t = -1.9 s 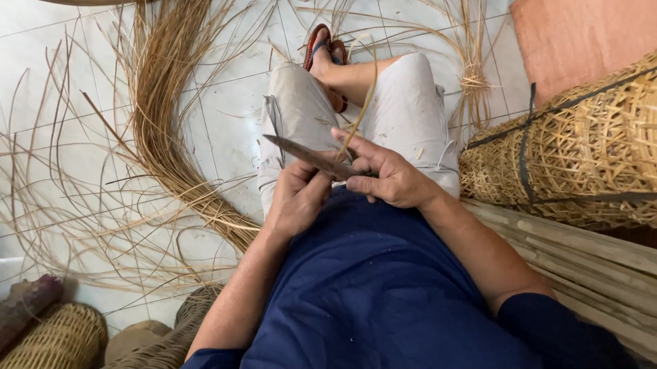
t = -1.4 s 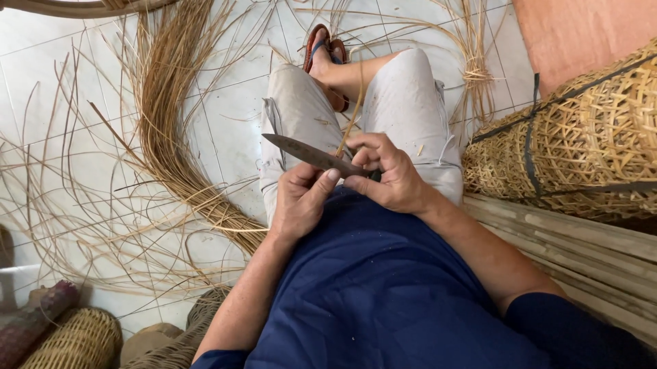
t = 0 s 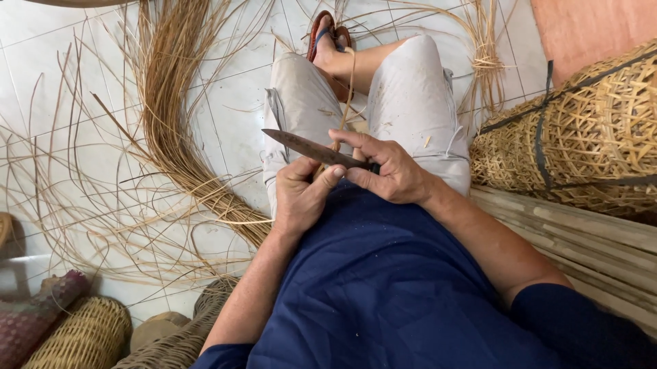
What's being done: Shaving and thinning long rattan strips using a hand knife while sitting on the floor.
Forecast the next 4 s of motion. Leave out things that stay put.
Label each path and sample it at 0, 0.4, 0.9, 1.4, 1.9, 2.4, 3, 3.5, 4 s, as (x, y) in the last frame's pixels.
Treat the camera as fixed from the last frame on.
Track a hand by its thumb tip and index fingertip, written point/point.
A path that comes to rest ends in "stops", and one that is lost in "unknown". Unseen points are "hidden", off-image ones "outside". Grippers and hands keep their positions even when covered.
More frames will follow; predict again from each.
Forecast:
knife with black handle: (328, 156) (330, 156) (428, 98) (324, 165) (355, 148) (330, 162) (383, 130) (333, 156) (403, 114)
long thin rattan strip: (340, 133) (349, 136) (313, 139) (336, 137) (330, 149) (341, 143) (341, 123) (339, 136) (347, 131)
left hand: (345, 164)/(340, 158) (345, 171)/(337, 157) (308, 165)/(317, 149) (323, 178)/(332, 159) (319, 167)/(321, 163) (324, 161)/(327, 163) (322, 153)/(326, 159) (327, 155)/(331, 167) (325, 164)/(325, 164)
right hand: (348, 170)/(333, 134) (350, 175)/(334, 145) (428, 100)/(405, 80) (348, 178)/(330, 130) (375, 170)/(353, 134) (357, 169)/(335, 146) (378, 128)/(351, 94) (360, 169)/(338, 144) (391, 116)/(372, 81)

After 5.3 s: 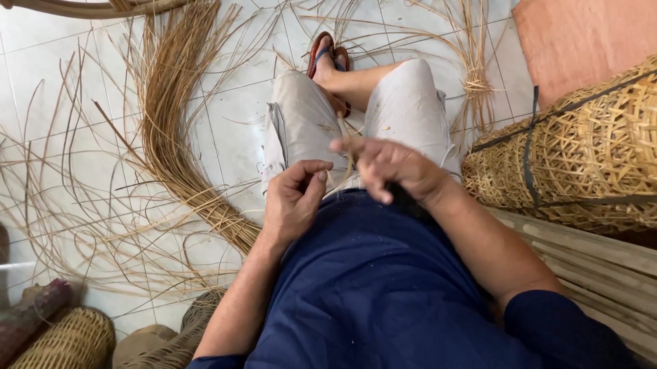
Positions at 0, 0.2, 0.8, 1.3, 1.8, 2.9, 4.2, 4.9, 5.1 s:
knife with black handle: (378, 176) (399, 138) (387, 150) (423, 94) (518, 46) (343, 160) stops
long thin rattan strip: (347, 169) (346, 139) (347, 147) (342, 134) (341, 108) (359, 138) (364, 150) (356, 148) (356, 148)
left hand: (324, 174)/(330, 170) (323, 172)/(328, 171) (323, 180)/(333, 170) (291, 185)/(300, 176) (280, 171)/(288, 164) (347, 161)/(350, 168) (354, 167)/(356, 170) (351, 170)/(354, 168) (344, 171)/(345, 173)
right hand: (373, 170)/(344, 142) (394, 143)/(363, 109) (377, 155)/(357, 128) (426, 106)/(410, 65) (527, 11)/(513, 42) (361, 180)/(356, 140) (361, 182)/(358, 149) (358, 181)/(355, 147) (353, 178)/(349, 147)

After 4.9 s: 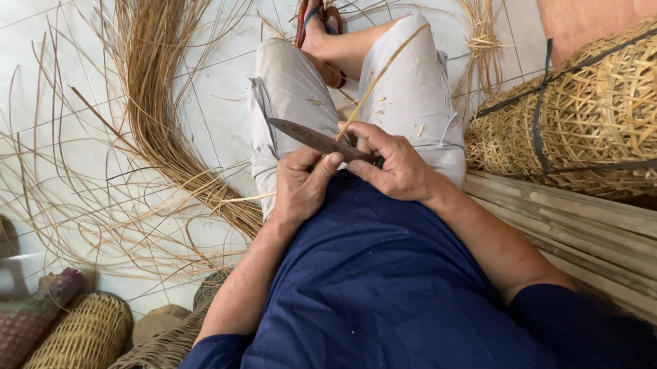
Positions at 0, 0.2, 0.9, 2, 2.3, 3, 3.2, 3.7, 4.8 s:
knife with black handle: (331, 146) (329, 143) (326, 145) (416, 84) (372, 154) (441, 51) (376, 152) (384, 133) (416, 113)
long thin rattan strip: (346, 126) (346, 125) (339, 122) (337, 116) (353, 133) (353, 112) (347, 119) (346, 124) (343, 124)
left hand: (341, 151)/(345, 148) (335, 152)/(336, 154) (335, 156)/(335, 153) (318, 153)/(330, 148) (334, 160)/(344, 154) (311, 158)/(322, 158) (321, 149)/(333, 154) (319, 156)/(331, 161) (315, 157)/(327, 159)
right hand: (350, 162)/(345, 125) (344, 160)/(337, 126) (346, 162)/(332, 132) (409, 106)/(388, 71) (370, 149)/(346, 130) (439, 63)/(412, 27) (374, 147)/(343, 110) (383, 136)/(354, 102) (414, 109)/(393, 107)

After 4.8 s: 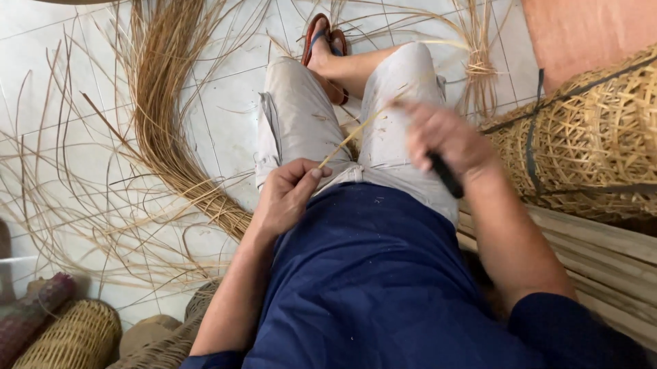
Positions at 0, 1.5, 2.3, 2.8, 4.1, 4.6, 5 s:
knife with black handle: (416, 133) (343, 157) (333, 156) (329, 162) (327, 165) (384, 162) (395, 158)
long thin rattan strip: (347, 140) (349, 145) (351, 135) (350, 137) (348, 137) (349, 150) (332, 137)
left hand: (319, 171)/(330, 173) (338, 176)/(339, 178) (341, 164)/(342, 174) (343, 166)/(341, 177) (342, 173)/(337, 172) (336, 171)/(338, 164) (322, 169)/(330, 157)
right hand: (415, 129)/(395, 126) (357, 176)/(338, 145) (351, 178)/(347, 143) (346, 179)/(336, 151) (347, 180)/(336, 152) (373, 158)/(361, 142) (395, 164)/(375, 128)

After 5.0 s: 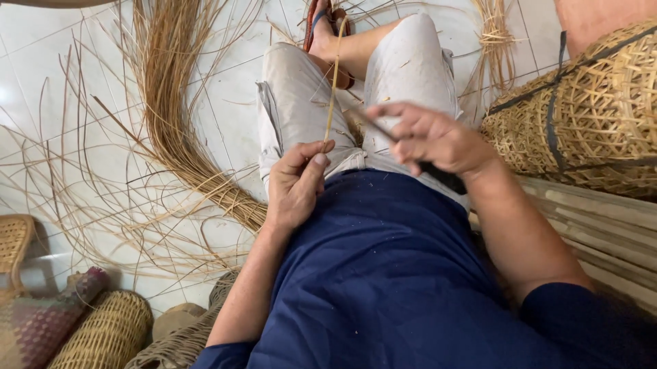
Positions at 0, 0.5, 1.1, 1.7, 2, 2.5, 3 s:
knife with black handle: (395, 140) (391, 146) (383, 146) (414, 128) (395, 161) (403, 142) (430, 78)
long thin rattan strip: (328, 123) (344, 128) (327, 122) (345, 119) (347, 148) (353, 134) (366, 118)
left hand: (320, 157)/(328, 144) (331, 164)/(334, 158) (310, 147)/(316, 143) (316, 163)/(317, 161) (325, 169)/(329, 166) (329, 163)/(334, 161) (331, 165)/(336, 170)
right hand: (395, 148)/(373, 110) (373, 152)/(346, 117) (379, 147)/(348, 109) (393, 123)/(364, 86) (385, 153)/(357, 120) (390, 140)/(364, 107) (421, 104)/(396, 60)

